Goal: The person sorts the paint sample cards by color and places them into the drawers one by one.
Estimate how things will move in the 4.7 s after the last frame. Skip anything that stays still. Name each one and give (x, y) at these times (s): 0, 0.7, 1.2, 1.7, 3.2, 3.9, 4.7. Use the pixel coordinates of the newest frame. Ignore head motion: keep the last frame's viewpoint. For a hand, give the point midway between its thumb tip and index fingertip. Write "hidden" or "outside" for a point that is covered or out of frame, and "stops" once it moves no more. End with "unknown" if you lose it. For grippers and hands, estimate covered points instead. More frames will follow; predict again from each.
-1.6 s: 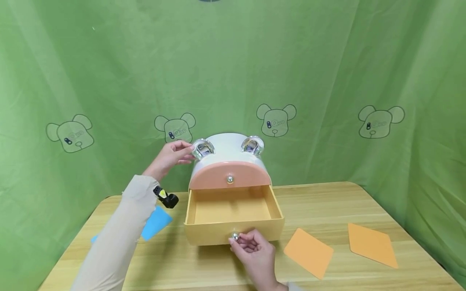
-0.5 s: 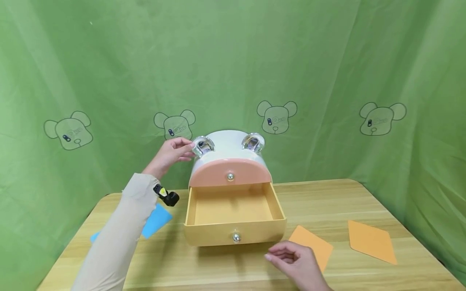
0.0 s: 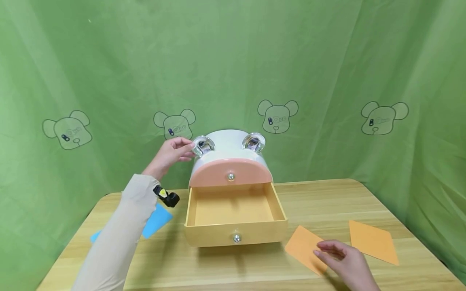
orange paint sample card: (307, 249) (307, 249) (310, 250) (309, 250) (314, 193) (260, 199) (252, 212)
right hand: (324, 247) (337, 254) (337, 256) (336, 256) (344, 195) (288, 193) (307, 196)

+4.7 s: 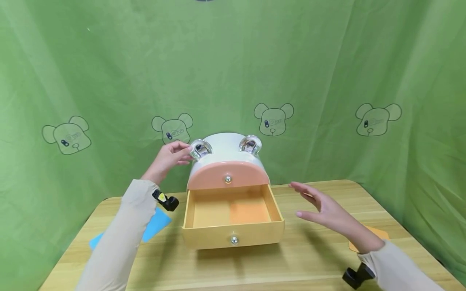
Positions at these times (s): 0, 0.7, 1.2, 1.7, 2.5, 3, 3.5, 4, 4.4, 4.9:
orange paint sample card: (370, 239) (370, 239) (370, 239) (370, 239) (370, 239) (371, 243) (370, 241) (370, 241) (365, 236) (327, 216)
right hand: (303, 196) (357, 217) (392, 233) (404, 238) (398, 241) (396, 239) (395, 239) (392, 239) (388, 235) (352, 215)

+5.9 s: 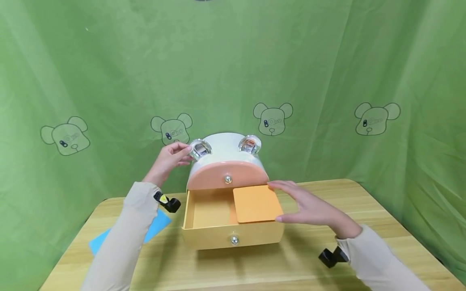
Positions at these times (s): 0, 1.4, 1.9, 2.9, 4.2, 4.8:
yellow drawer: (234, 222) (234, 222) (234, 223) (232, 211) (229, 199) (229, 198)
orange paint sample card: (258, 204) (249, 213) (249, 213) (247, 199) hidden hidden
left hand: (204, 149) (204, 149) (204, 149) (204, 149) (204, 150) (200, 167)
right hand: (283, 199) (251, 248) (246, 246) (243, 222) (246, 201) (277, 160)

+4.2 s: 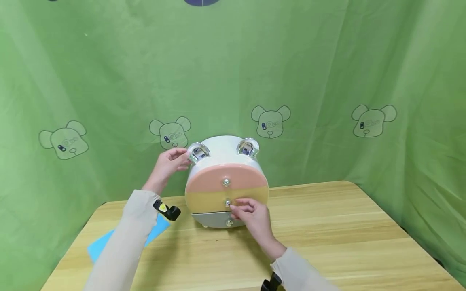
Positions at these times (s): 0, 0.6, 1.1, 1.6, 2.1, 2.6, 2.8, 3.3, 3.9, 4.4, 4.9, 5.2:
gray drawer: (221, 220) (221, 220) (221, 220) (221, 220) (230, 218) (230, 218) (231, 220) (233, 232) (234, 241) stops
left hand: (202, 153) (198, 170) (223, 203) (235, 223) (243, 220) (243, 221) (244, 225) (246, 247) (247, 265) (245, 271) outside (144, 257)
right hand: (245, 203) (275, 162) (267, 141) stops

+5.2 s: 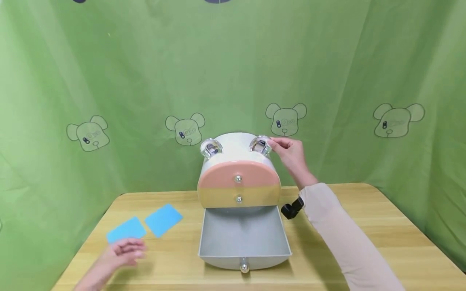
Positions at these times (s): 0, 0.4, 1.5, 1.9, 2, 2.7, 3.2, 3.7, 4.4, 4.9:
blue paint sample card: (126, 232) (126, 232) (127, 234) (127, 234) (127, 234) (126, 227) (144, 214) (180, 214) (230, 226) (244, 242)
left hand: (157, 248) (122, 234) (125, 239) (125, 239) (125, 239) (122, 231) (137, 219) (173, 218) (223, 224) (213, 222)

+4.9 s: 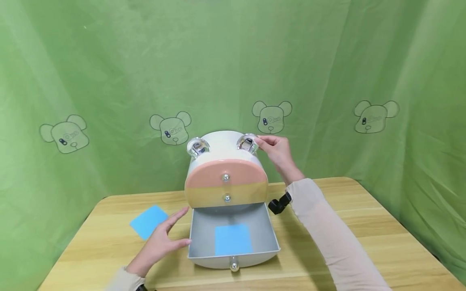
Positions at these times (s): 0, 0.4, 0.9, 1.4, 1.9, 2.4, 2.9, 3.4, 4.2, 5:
blue paint sample card: (149, 222) (149, 222) (149, 222) (149, 222) (151, 221) (151, 220) (150, 215) (168, 216) (225, 230) (227, 236)
left hand: (201, 222) (165, 216) (145, 221) (148, 224) (152, 226) (152, 226) (148, 219) (164, 220) (221, 225) (246, 263)

